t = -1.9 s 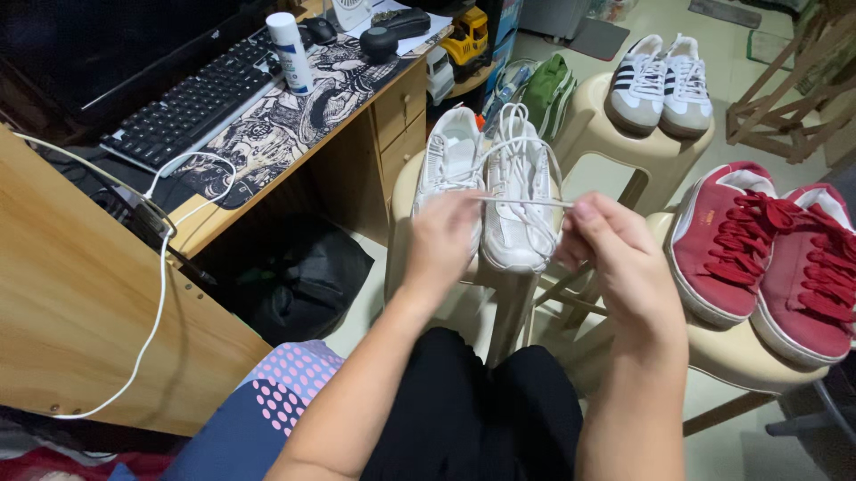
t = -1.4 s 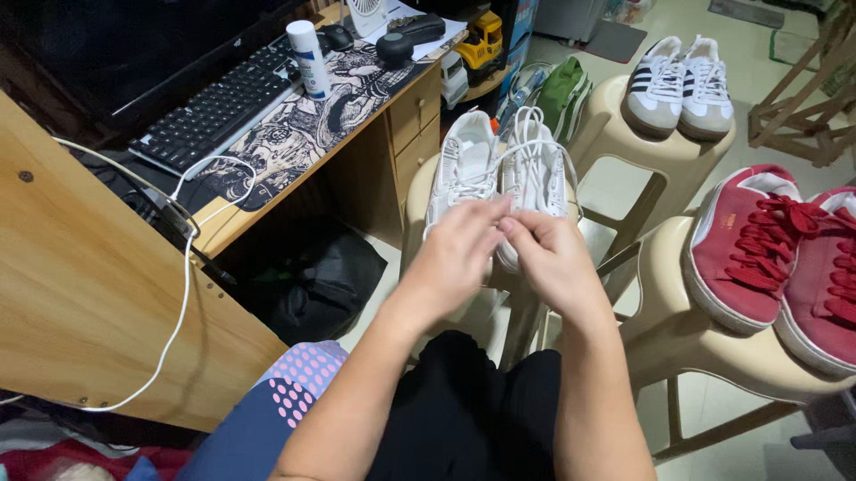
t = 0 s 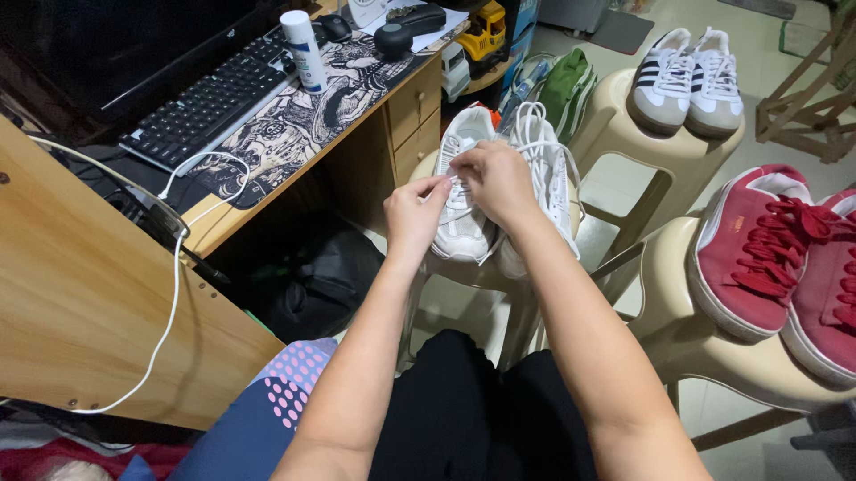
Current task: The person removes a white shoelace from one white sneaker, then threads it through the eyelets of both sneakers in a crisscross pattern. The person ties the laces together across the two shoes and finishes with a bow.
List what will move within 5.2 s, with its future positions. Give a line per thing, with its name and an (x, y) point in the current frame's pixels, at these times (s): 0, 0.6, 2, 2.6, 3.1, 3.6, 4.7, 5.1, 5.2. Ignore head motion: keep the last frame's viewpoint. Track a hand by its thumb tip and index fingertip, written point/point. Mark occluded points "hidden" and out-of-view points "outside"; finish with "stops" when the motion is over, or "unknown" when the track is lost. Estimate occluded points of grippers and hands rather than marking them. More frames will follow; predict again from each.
white shoelace: (457, 198) (457, 193) (461, 193) (459, 191) (457, 190) (468, 184) (462, 184) (454, 182) (448, 172)
left hand: (447, 182)/(441, 177) (448, 180)/(442, 175) (454, 173)/(449, 178) (448, 170)/(439, 156) (458, 153)/(451, 153) (432, 128)/(460, 127) (401, 121)/(415, 133) (421, 144)/(432, 130) (389, 141)/(401, 125)
right hand: (460, 173)/(455, 164) (459, 170)/(460, 163) (462, 170)/(460, 162) (462, 169)/(457, 151) (465, 168)/(465, 138) (530, 100)/(513, 98) (503, 157)/(507, 150) (448, 212)/(429, 209) (480, 205)/(459, 208)

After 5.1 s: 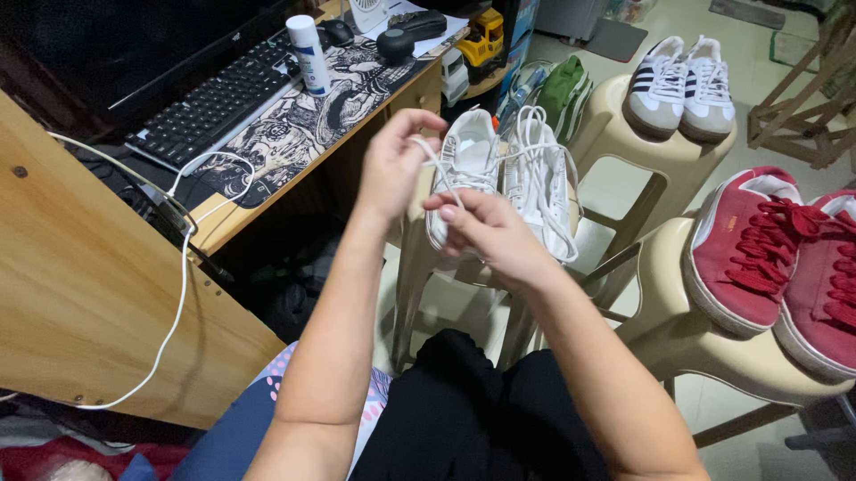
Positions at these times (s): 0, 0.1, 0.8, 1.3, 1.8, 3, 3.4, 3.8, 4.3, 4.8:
white shoelace: (455, 180) (449, 170) (471, 184) (482, 178) (484, 180) (497, 170) (483, 172) (482, 175) (478, 177) (489, 180)
left hand: (423, 144)/(434, 130) (391, 140)/(403, 125) (468, 142)/(470, 136) (489, 159)/(488, 151) (491, 152)/(493, 141) (468, 133)/(478, 136) (474, 142)/(480, 136) (458, 134)/(454, 126) (484, 125)/(495, 151) (482, 191)/(482, 181)
right hand: (449, 208)/(430, 206) (480, 202)/(460, 205) (492, 143)/(507, 146) (501, 145)/(514, 146) (505, 144)/(513, 146) (773, 156)/(770, 155) (606, 160)/(590, 148) (585, 159)/(584, 153) (512, 168)/(492, 165) (493, 129)/(492, 126)

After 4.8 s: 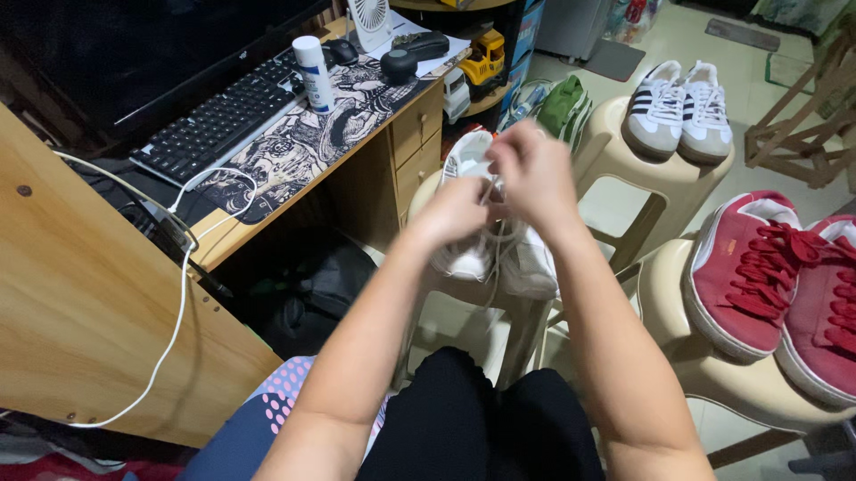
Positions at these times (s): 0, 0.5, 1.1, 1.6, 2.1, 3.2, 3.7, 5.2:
white shoelace: (492, 200) (467, 198) (466, 201) (468, 200) (468, 185) (475, 200) (481, 203) (474, 187)
left hand: (485, 211)/(485, 201) (455, 163)/(444, 172) (451, 158)/(449, 170) (451, 168)/(446, 168) (343, 176)/(338, 173) (464, 181)/(471, 165) (481, 185)/(481, 180) (414, 126)/(422, 133)
right hand: (497, 152)/(496, 148) (479, 164)/(481, 160) (466, 173)/(468, 165) (474, 162)/(471, 153) (518, 140)/(506, 124) (504, 188)/(504, 181) (503, 158)/(504, 154) (503, 157)/(521, 160)

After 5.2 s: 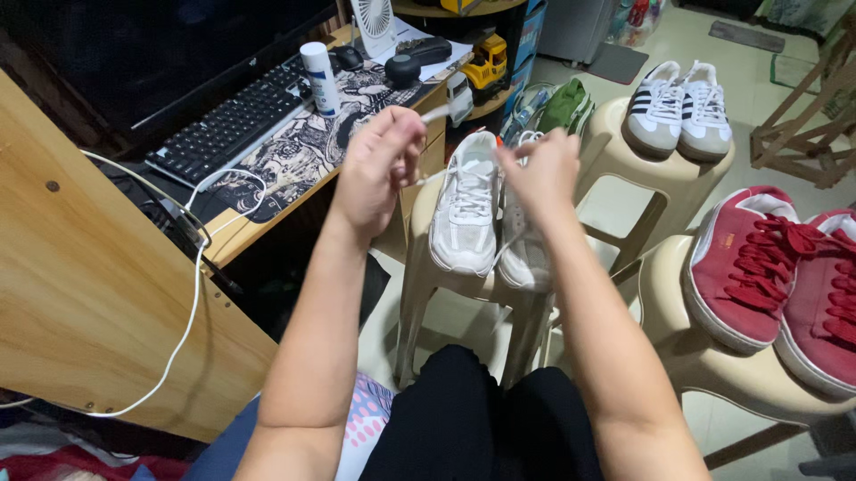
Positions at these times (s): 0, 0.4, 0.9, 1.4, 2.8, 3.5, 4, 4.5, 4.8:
white shoelace: (468, 187) (472, 192) (484, 196) (483, 196) (491, 193) (483, 194) (464, 199) stops
left hand: (409, 129)/(418, 136) (438, 164)/(442, 148) (484, 167)/(476, 161) (482, 167)/(474, 162) (483, 190)/(493, 163) (474, 186)/(477, 175) (452, 164)/(453, 172) stops
right hand: (499, 159)/(516, 162) (508, 168)/(507, 170) (508, 168)/(507, 171) (502, 173)/(500, 169) (521, 203)/(530, 201) (542, 157)/(534, 130) (468, 166)/(469, 161) stops

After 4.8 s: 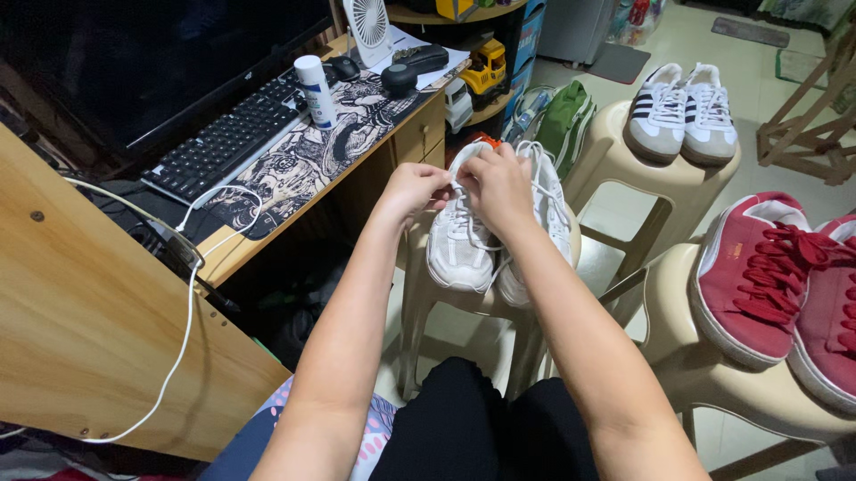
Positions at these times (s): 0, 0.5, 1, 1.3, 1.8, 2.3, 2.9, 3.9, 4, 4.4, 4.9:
white shoelace: (463, 214) (466, 212) (465, 201) (468, 199) (465, 200) (486, 210) (472, 197) (469, 195) (470, 196) (461, 198) (469, 195)
left hand: (447, 175)/(451, 181) (439, 173)/(443, 176) (343, 198)/(333, 191) (447, 189)/(441, 179) (414, 188)/(413, 202) (490, 197)/(501, 175) (477, 186)/(473, 182) (449, 182)/(436, 179) (449, 186)/(438, 183) (459, 183)/(452, 179) (437, 175)/(430, 175)
right hand: (465, 183)/(465, 178) (479, 172)/(473, 153) (516, 164)/(509, 152) (506, 183)/(509, 173) (512, 178)/(523, 178) (504, 191)/(487, 172) (487, 203)/(491, 169) (517, 161)/(509, 150) (511, 169)/(497, 151) (473, 175)/(463, 162) (519, 172)/(506, 165)

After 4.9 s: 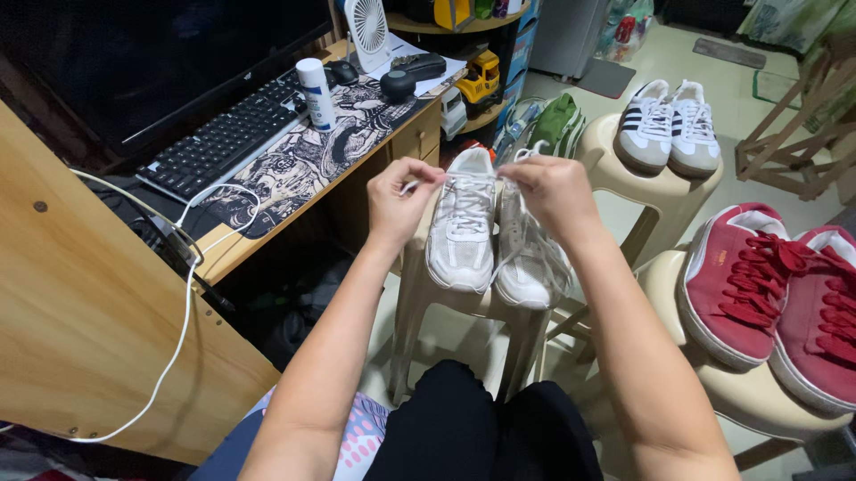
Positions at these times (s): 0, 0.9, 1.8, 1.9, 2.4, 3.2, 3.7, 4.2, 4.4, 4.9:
left hand: (437, 177)/(431, 176) (440, 177)/(434, 183) (471, 180)/(463, 163) (472, 181)/(466, 158) (465, 186)/(474, 174) (460, 175)/(459, 169) (465, 178)/(464, 172) (464, 182)/(467, 173) (468, 181)/(465, 171) (464, 177)/(461, 169)
right hand: (517, 175)/(505, 168) (500, 183)/(503, 182) (482, 191)/(478, 180) (483, 189)/(482, 177) (482, 179)/(483, 167) (475, 186)/(468, 172) (476, 180)/(471, 166) (479, 182)/(479, 172) (479, 178)/(482, 179) (480, 178)/(473, 175)

